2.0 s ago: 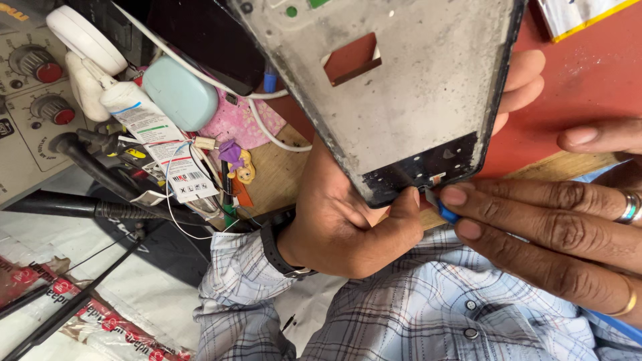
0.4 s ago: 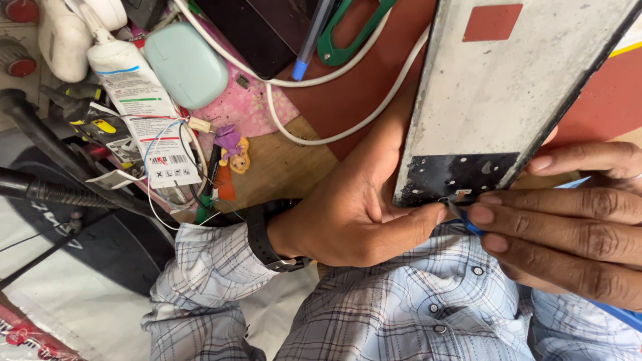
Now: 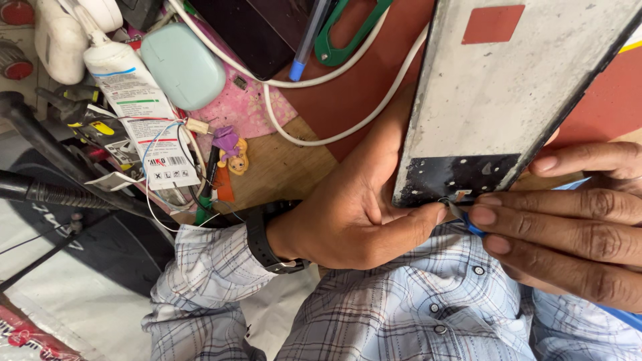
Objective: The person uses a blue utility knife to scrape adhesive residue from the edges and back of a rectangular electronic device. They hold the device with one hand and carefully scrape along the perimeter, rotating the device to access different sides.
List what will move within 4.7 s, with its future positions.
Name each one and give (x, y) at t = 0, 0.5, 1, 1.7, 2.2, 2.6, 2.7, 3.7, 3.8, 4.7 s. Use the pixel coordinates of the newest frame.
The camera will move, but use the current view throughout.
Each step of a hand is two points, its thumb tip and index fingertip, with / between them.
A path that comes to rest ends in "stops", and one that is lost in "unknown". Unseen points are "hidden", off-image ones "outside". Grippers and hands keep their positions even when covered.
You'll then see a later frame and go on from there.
phone frame with grey metal plate: (502, 80) (500, 87) (490, 89) (482, 87) (471, 90) stops
blue utility knife: (475, 228) (467, 226) (456, 228) (459, 230) (455, 234) stops
left hand: (437, 219)/(435, 87) (434, 220)/(433, 88) (429, 212)/(423, 97) (428, 209)/(414, 88) (424, 211)/(407, 88) (425, 210)/(403, 83) (424, 210)/(402, 85) (425, 210)/(401, 82) (426, 211)/(400, 82) (422, 213)/(403, 92)
right hand: (497, 241)/(506, 251) (481, 251)/(486, 252) (493, 262)/(482, 252) (493, 260)/(494, 256) (472, 269)/(474, 260) (489, 266)/(483, 256) (486, 264)/(481, 256) (495, 270)/(482, 259) (494, 270)/(481, 259) (465, 265)/(465, 256)

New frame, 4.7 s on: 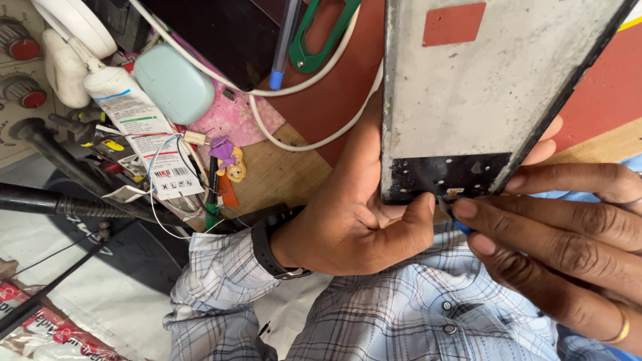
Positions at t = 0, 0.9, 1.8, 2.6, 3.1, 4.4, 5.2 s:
phone frame with grey metal plate: (478, 78) (483, 78) (489, 78) (491, 79) (490, 79) (498, 85) (496, 83)
blue utility knife: (463, 227) (467, 230) (472, 229) (477, 231) stops
left hand: (429, 211)/(404, 84) (433, 211)/(408, 82) (436, 211)/(409, 81) (436, 213)/(411, 78) (434, 214)/(409, 85) (434, 217)/(415, 100) (433, 219)/(417, 105)
right hand: (478, 264)/(475, 255) (496, 266)/(491, 258) (502, 264)/(495, 257) (509, 263)/(495, 255) (504, 261)/(493, 255) (516, 263)/(502, 257) (519, 266)/(503, 258)

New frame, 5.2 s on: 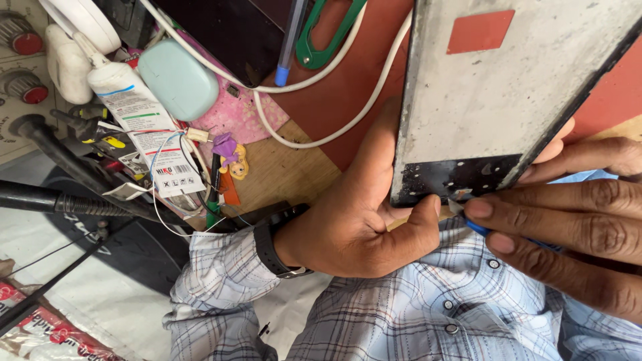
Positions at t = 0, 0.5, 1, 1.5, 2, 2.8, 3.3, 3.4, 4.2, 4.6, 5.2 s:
blue utility knife: (478, 228) (469, 222) (480, 228) (468, 222) (472, 226) (476, 225) (467, 222) (465, 220) (468, 229) (465, 222) (470, 230)
left hand: (434, 216)/(418, 103) (435, 214)/(418, 99) (439, 212)/(414, 98) (431, 210)/(408, 95) (430, 212)/(413, 98) (431, 210)/(410, 88) (431, 210)/(412, 91) (430, 211)/(414, 90) (430, 217)/(412, 99) (431, 214)/(413, 95) (432, 219)/(411, 103)
right hand: (518, 262)/(504, 254) (505, 263)/(488, 251) (503, 250)/(515, 252) (495, 246)/(500, 248) (508, 257)/(511, 254) (502, 246)/(509, 249) (470, 247)/(471, 248) (459, 236)/(469, 248) (509, 258)/(498, 256) (497, 253)/(489, 252) (509, 260)/(500, 258)

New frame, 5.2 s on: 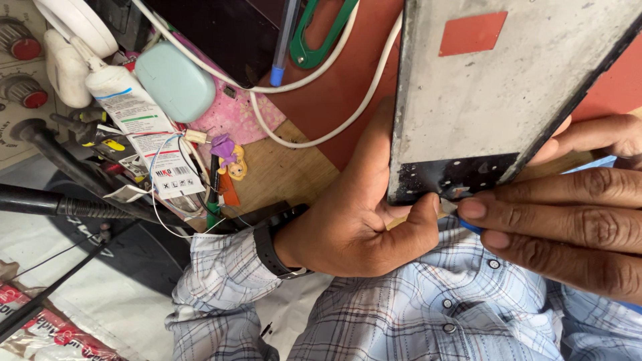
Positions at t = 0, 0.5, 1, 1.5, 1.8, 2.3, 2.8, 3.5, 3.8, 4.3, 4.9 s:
phone frame with grey metal plate: (492, 81) (493, 80) (497, 80) (503, 79) (497, 78) (500, 78) (497, 78) (498, 77) (496, 77) (490, 72) (478, 66)
blue utility knife: (470, 227) (474, 226) (472, 225) (486, 225) (477, 226) (474, 223) (478, 225) (470, 222) (474, 224) (479, 224) (597, 217)
left hand: (432, 216)/(409, 100) (433, 215)/(411, 99) (433, 215)/(412, 98) (438, 213)/(425, 100) (436, 214)/(418, 98) (437, 214)/(423, 99) (435, 215)/(417, 99) (438, 212)/(420, 99) (434, 215)/(420, 98) (429, 213)/(415, 89) (435, 205)/(412, 74)
right hand: (510, 255)/(500, 254) (511, 251)/(504, 247) (503, 252)/(490, 248) (517, 255)/(498, 253) (539, 246)/(518, 248) (517, 249)/(497, 245) (526, 252)/(505, 249) (507, 255)/(489, 244) (530, 255)/(511, 247) (512, 249)/(510, 245) (568, 223)/(572, 204)

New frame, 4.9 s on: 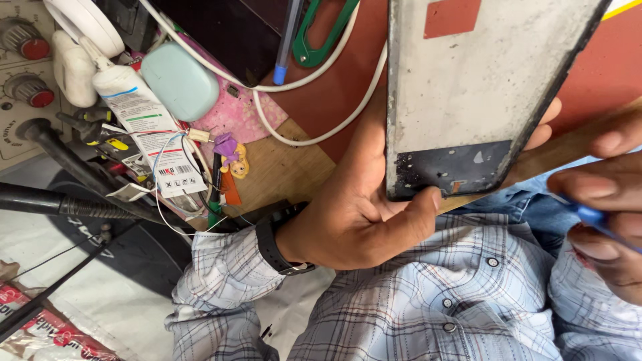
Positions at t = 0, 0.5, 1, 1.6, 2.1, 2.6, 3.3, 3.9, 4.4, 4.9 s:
phone frame with grey metal plate: (475, 68) (482, 52) (467, 50) (462, 51) (460, 53) (470, 52) (424, 136) (397, 126) (399, 134) (382, 138)
blue utility knife: (597, 219) outside (635, 196) (627, 201) (630, 222) (638, 224) (518, 279) (508, 278) (490, 277) (484, 285)
left hand: (434, 205)/(411, 77) (448, 193)/(432, 72) (458, 201)/(436, 47) (447, 204)/(418, 69) (436, 192)/(414, 64) (439, 178)/(421, 72) (440, 187)/(438, 145) (443, 192)/(447, 160) (441, 187)/(447, 159) (433, 188)/(437, 163)
right hand: (569, 226)/(572, 206) outside/(640, 198) (627, 216)/(632, 179) (615, 220)/(618, 188) (602, 229)/(609, 196) (604, 220)/(616, 201) (474, 236)/(499, 213) (477, 222)/(500, 215) (422, 194)/(472, 204) (438, 209)/(483, 223)

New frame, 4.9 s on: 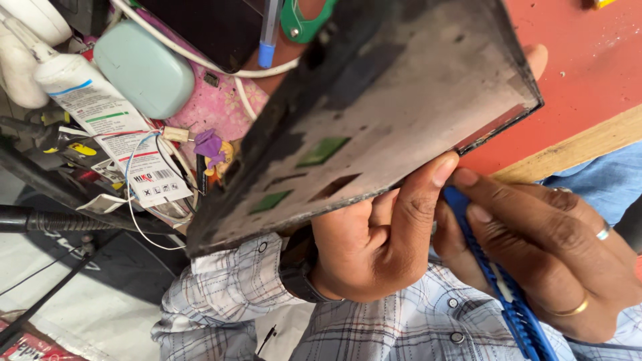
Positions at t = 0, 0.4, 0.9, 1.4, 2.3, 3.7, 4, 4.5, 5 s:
phone frame with grey metal plate: (381, 125) (364, 139) (360, 168) (352, 155) (329, 155) (362, 129) (380, 126) (457, 223) (451, 212)
blue utility knife: (502, 281) (502, 281) (496, 283) (506, 279) (497, 305) (516, 288) (507, 278) (528, 308) (523, 294)
left hand: (440, 178)/(443, 150) (435, 174)/(438, 148) (437, 181)/(441, 148) (426, 177)/(431, 147) (421, 175)/(429, 152) (434, 170)/(438, 143) (434, 175)/(437, 147) (446, 177)/(448, 145) (447, 177)/(456, 148)
right hand: (446, 200)/(497, 213) (436, 210)/(485, 210) (435, 206)/(483, 213) (425, 192)/(478, 199) (429, 182)/(461, 200) (427, 207)/(476, 214) (454, 225)/(492, 214) (453, 218)/(487, 199) (464, 206)/(503, 184)

